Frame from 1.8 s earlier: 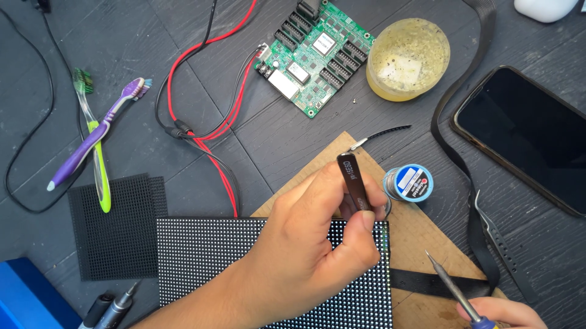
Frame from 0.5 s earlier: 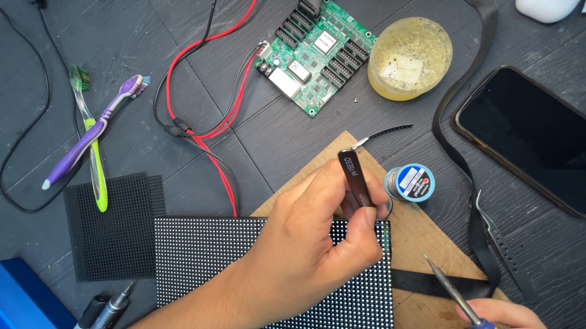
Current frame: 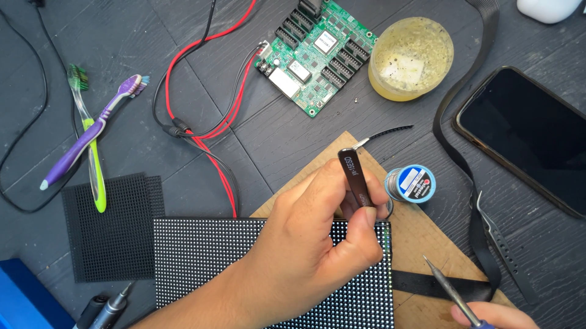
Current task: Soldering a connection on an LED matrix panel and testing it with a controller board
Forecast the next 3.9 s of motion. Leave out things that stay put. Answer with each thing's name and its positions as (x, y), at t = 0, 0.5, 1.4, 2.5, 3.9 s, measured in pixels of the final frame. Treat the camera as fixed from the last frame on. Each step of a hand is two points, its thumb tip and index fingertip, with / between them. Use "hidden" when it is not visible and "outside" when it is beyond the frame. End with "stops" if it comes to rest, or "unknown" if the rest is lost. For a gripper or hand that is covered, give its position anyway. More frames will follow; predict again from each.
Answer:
black ESD tweezers: (357, 184) (356, 189) (348, 195) (356, 194) (355, 196)
yellow-handled soldering iron: hidden hidden outside (434, 319) (430, 313)
left hand: (366, 217)/(379, 203) (367, 224)/(378, 213) (358, 235)/(372, 219) (367, 224)/(381, 207) (365, 221)/(377, 209)

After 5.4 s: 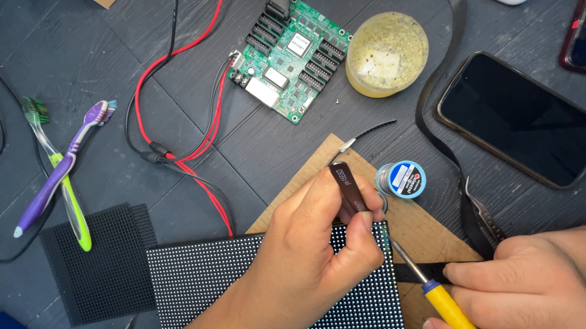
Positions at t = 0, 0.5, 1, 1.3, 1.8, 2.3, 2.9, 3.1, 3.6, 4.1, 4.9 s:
left hand: (362, 219)/(376, 203) (364, 220)/(375, 201) (364, 220)/(374, 205) (363, 220)/(375, 206) (363, 219)/(374, 205) (364, 220)/(374, 204) (358, 225)/(373, 210) stops

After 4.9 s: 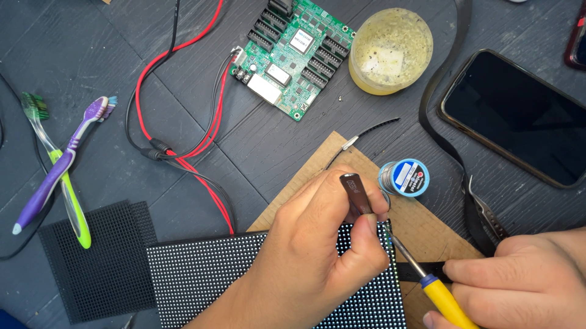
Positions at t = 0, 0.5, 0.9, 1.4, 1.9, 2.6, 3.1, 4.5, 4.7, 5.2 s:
yellow-handled soldering iron: (428, 281) (435, 285) (434, 284) (431, 283) (428, 281) (427, 281) (427, 281) (426, 282) (426, 281) (441, 287)
right hand: (448, 299)/(438, 309) (464, 288)/(443, 312) (462, 290)/(443, 310) (454, 291)/(437, 308) (447, 302)/(438, 309) (447, 304)/(438, 308) (446, 302)/(438, 306) (446, 301)/(437, 308) (443, 302)/(440, 306) (471, 291)/(450, 308)

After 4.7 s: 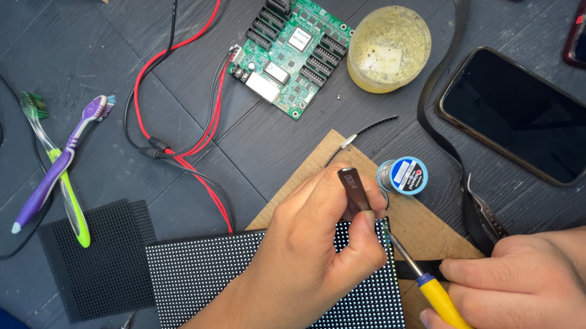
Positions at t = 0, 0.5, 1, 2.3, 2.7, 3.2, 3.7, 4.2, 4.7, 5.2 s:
yellow-handled soldering iron: (424, 280) (439, 286) (428, 281) (425, 276) stops
right hand: (441, 300)/(438, 305) (469, 289)/(448, 307) (451, 302)/(437, 308) (442, 304)/(443, 304) (442, 307)/(448, 303) (447, 309)/(444, 303) (441, 307)/(447, 305) (439, 311)/(444, 305) (429, 312)/(461, 296) (430, 309)/(461, 294)

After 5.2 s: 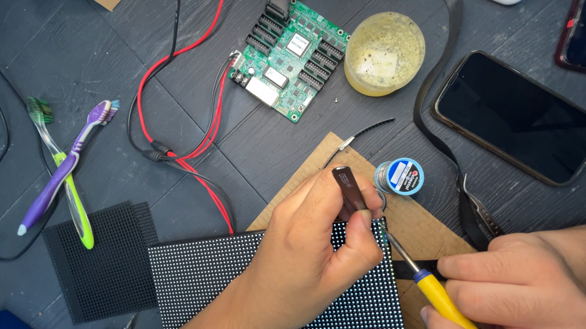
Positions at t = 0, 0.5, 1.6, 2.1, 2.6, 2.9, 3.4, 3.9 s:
black ESD tweezers: (353, 194) (352, 194) (352, 198) (353, 199) (350, 204) (357, 207) (355, 205) (354, 199)
yellow-handled soldering iron: (420, 276) (425, 278) (444, 284) (445, 284) (445, 285) (446, 285) (446, 284) (434, 287)
left hand: (364, 219)/(374, 204) (362, 219)/(373, 205) (366, 222)/(374, 211) (365, 219)/(376, 207) (362, 222)/(372, 214) (365, 225)/(376, 216) (366, 227)/(376, 217) (366, 222)/(374, 212)
right hand: (426, 309)/(456, 293) (443, 307)/(439, 306) (467, 276)/(447, 299) (469, 273)/(449, 296) (449, 267)/(428, 282) (425, 256)/(404, 267) (465, 280)/(454, 303) (461, 299)/(446, 304)

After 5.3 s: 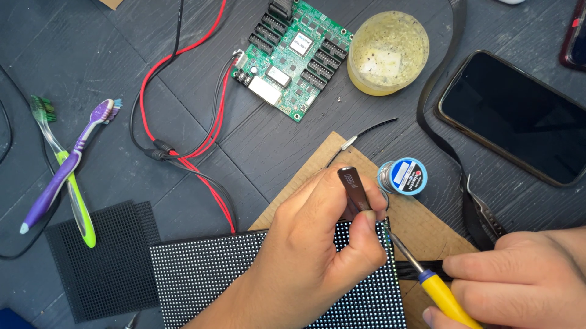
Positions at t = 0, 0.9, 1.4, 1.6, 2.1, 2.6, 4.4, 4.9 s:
right hand: (431, 311)/(453, 303) (435, 308)/(441, 304) (438, 305)/(438, 307) (434, 308)/(440, 307) (431, 309)/(452, 299) (426, 312)/(457, 301) (423, 312)/(467, 302) (435, 309)/(464, 300)

